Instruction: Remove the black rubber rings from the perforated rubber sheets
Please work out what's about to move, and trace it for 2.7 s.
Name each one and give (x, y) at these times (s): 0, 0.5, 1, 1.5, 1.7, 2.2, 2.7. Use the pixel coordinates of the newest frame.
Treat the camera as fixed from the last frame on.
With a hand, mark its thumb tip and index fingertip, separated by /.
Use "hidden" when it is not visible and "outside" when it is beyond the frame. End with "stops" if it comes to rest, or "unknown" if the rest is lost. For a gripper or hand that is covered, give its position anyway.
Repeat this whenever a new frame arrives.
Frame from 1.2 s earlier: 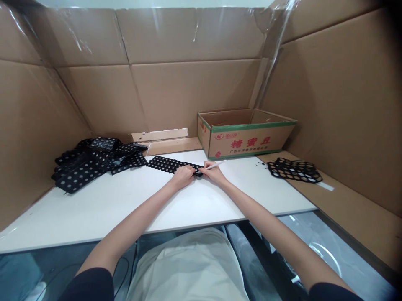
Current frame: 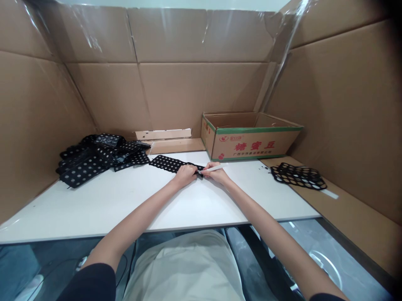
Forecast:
white pen-shaped craft knife: (212, 169) (213, 169) (225, 164) (222, 165) stops
right hand: (201, 172)/(206, 173) (201, 173)/(204, 173) (211, 168)/(215, 169) (208, 170)/(214, 172) (208, 170)/(214, 172) (205, 171)/(214, 173) (204, 172)/(213, 174)

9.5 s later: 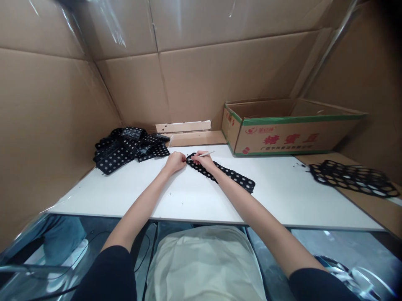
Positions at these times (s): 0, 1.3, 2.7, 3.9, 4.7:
right hand: (191, 157)/(195, 160) (196, 158)/(199, 160) (194, 162)/(197, 162) (200, 160)/(204, 162) (198, 159)/(203, 162)

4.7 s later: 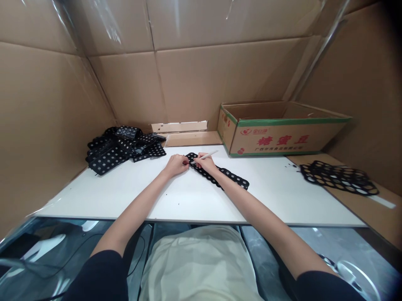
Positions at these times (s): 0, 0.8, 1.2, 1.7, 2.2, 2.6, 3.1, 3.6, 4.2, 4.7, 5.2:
black perforated rubber sheet: (219, 171) (221, 170) (216, 177) (215, 179) stops
white pen-shaped craft knife: (205, 156) (206, 157) (213, 157) (211, 158) (209, 161) (210, 162) (212, 158) stops

